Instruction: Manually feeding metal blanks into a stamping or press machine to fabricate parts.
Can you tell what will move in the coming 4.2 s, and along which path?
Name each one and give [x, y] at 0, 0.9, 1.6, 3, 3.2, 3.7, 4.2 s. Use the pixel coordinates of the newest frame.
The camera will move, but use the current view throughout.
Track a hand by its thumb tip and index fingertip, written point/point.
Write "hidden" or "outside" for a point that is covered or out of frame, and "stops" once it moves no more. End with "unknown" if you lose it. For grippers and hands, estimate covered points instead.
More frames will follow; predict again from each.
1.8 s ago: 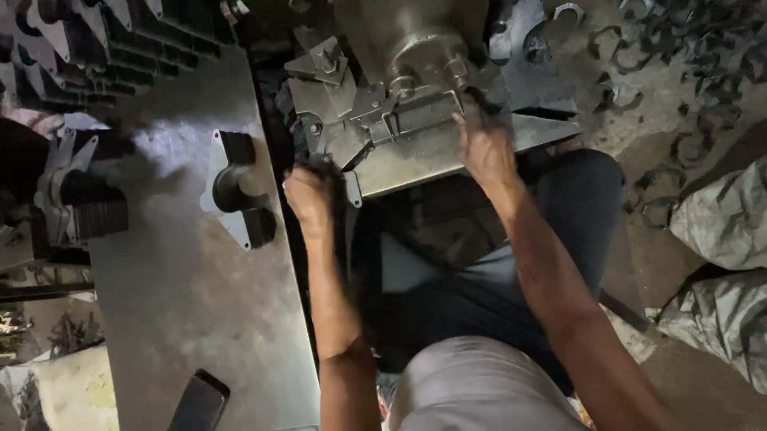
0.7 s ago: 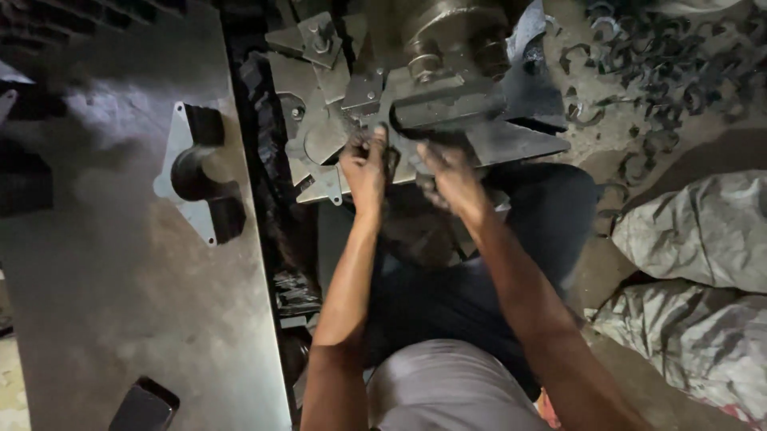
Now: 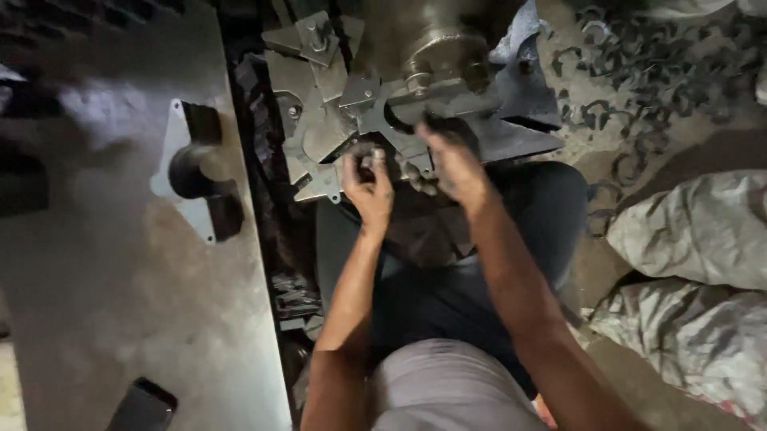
curved grey metal blank: [386, 129] [406, 113] [432, 101] [423, 98] [424, 101] [422, 106] [517, 80]
curved grey metal blank: [301, 152] [301, 152] [301, 152] [301, 152] [301, 152] [301, 152] [280, 135]
left hand: [377, 152]/[373, 153] [386, 139]/[384, 133] [389, 142]/[390, 140] [386, 132]/[382, 130] [390, 132]/[386, 130] [367, 137]/[357, 125] [273, 126]/[259, 145]
right hand: [422, 125]/[407, 144] [422, 166]/[411, 156] [417, 151]/[410, 131] [453, 115]/[457, 103] [458, 119]/[454, 111] [442, 117]/[467, 94] [526, 100]/[529, 83]

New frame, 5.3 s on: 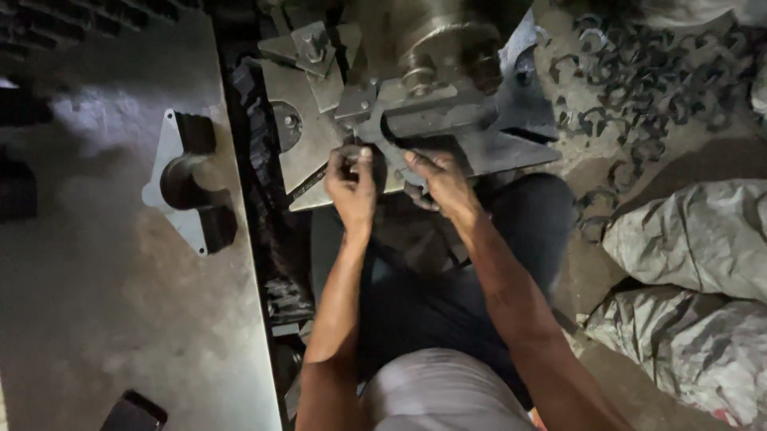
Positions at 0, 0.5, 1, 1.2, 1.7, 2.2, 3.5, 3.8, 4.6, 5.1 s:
curved grey metal blank: [379, 132] [388, 127] [393, 128] [390, 144] [443, 110] [440, 115] [419, 104] [417, 107] hidden hidden
left hand: [364, 149]/[363, 154] [375, 163]/[363, 151] [372, 125]/[371, 111] [379, 138]/[379, 138] [407, 164]/[401, 160] [415, 166]/[412, 159] [374, 145]/[378, 144] [377, 144]/[378, 143] [386, 106]/[375, 104] [377, 103]/[370, 100]
right hand: [408, 153]/[400, 165] [423, 132]/[414, 150] [449, 132]/[437, 127] [460, 163]/[447, 165] [436, 157]/[426, 151] [434, 145]/[430, 115] [451, 130]/[447, 117] [448, 128]/[447, 117] unknown

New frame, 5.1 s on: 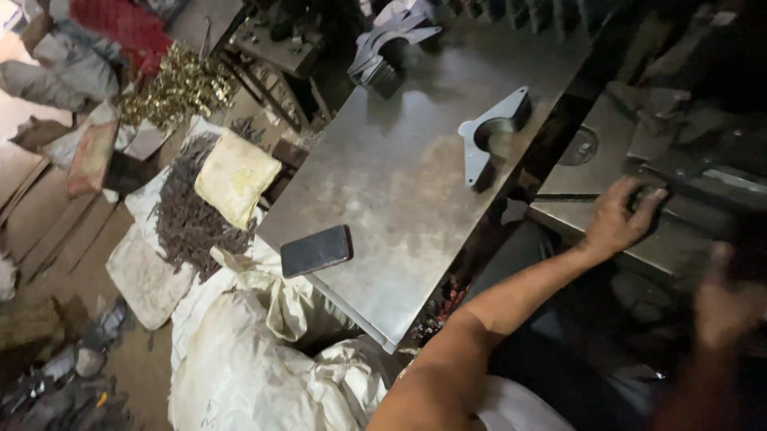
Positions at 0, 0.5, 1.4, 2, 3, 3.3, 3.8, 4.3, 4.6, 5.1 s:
stack of grey metal blanks: [487, 135] [487, 135] [505, 143] [540, 186] [603, 198] [587, 195] [581, 186] stops
curved grey metal blank: hidden hidden hidden hidden hidden hidden [584, 167] [659, 229] [665, 220] [661, 219]
left hand: [661, 192]/[653, 187] [659, 235]/[657, 226] [494, 130]/[486, 131] [517, 162]/[503, 164] [571, 165]/[561, 166] [573, 187]/[549, 177] [558, 162]/[552, 157] [653, 229]/[635, 238] [647, 227]/[641, 232] [645, 235]/[641, 237]
right hand: [717, 270]/[750, 278] [695, 252]/[696, 254] [665, 278]/[648, 280] [519, 229]/[515, 221] [559, 262]/[553, 256] [568, 272]/[559, 263] [603, 274]/[579, 271] [671, 273]/[654, 281] [681, 256]/[660, 271] [687, 252]/[663, 269]

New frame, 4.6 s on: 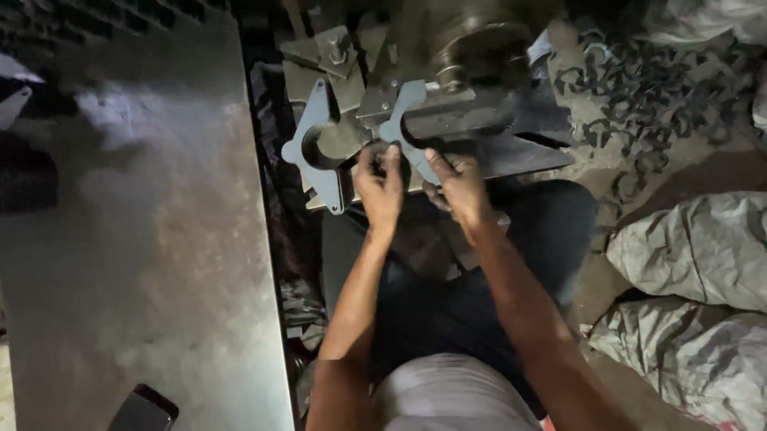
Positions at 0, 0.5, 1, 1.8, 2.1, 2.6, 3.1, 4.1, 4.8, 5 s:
curved grey metal blank: [399, 132] [396, 133] [399, 118] [452, 115] [453, 117] [458, 120] [471, 112] [459, 119] [440, 118] [569, 106]
left hand: [392, 147]/[392, 151] [395, 155]/[394, 156] [401, 163]/[385, 143] [411, 167]/[415, 159] [415, 173]/[416, 167] [427, 177]/[421, 171] [433, 142]/[446, 112] [414, 158]/[413, 151] [292, 151]/[276, 160] [261, 139]/[257, 143]
right hand: [428, 153]/[424, 174] [429, 150]/[425, 174] [515, 133]/[456, 159] [438, 162]/[432, 156] [437, 164]/[430, 154] [438, 151]/[455, 108] [466, 156]/[485, 133] [494, 147]/[485, 128] [486, 138]/[485, 136] [576, 124]/[561, 120]

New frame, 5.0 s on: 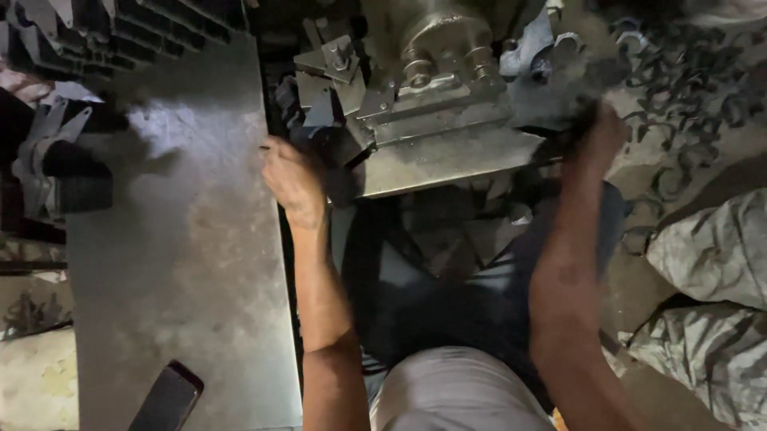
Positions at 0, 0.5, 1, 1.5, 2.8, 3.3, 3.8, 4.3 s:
curved grey metal blank: [314, 129] [391, 155] [396, 144] [387, 143] [455, 112] [458, 111] [442, 100] [425, 102]
left hand: [284, 142]/[283, 147] [383, 154]/[382, 164] [385, 158]/[379, 156] [391, 174]/[380, 164] [421, 170]/[422, 163] [431, 184]/[426, 175] [428, 134]/[433, 113] [388, 149]/[382, 142]
right hand: [602, 100]/[586, 97] [421, 180]/[419, 191] [424, 160]/[420, 178] [421, 146]/[416, 166] [435, 169]/[426, 153] [431, 154]/[440, 112] [463, 133]/[481, 109] [462, 136]/[458, 120]

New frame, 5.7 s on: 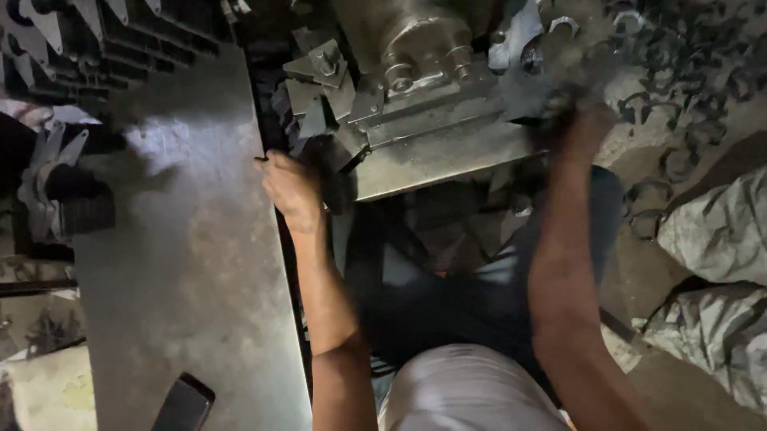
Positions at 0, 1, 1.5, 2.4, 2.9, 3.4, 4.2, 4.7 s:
curved grey metal blank: [312, 134] [405, 144] [398, 137] [411, 123] [448, 114] [446, 105] [431, 84] [413, 94]
left hand: [292, 160]/[286, 164] [392, 153]/[391, 158] [398, 160]/[384, 153] [387, 143]/[389, 130] [407, 149]/[409, 139] [414, 163]/[413, 149] [417, 123]/[419, 96] [387, 142]/[379, 134]
right hand: [594, 104]/[571, 99] [432, 163]/[428, 181] [428, 148]/[430, 168] [458, 129]/[444, 125] [431, 163]/[422, 152] [433, 157]/[422, 144] [453, 120]/[463, 99] [461, 125]/[454, 110]

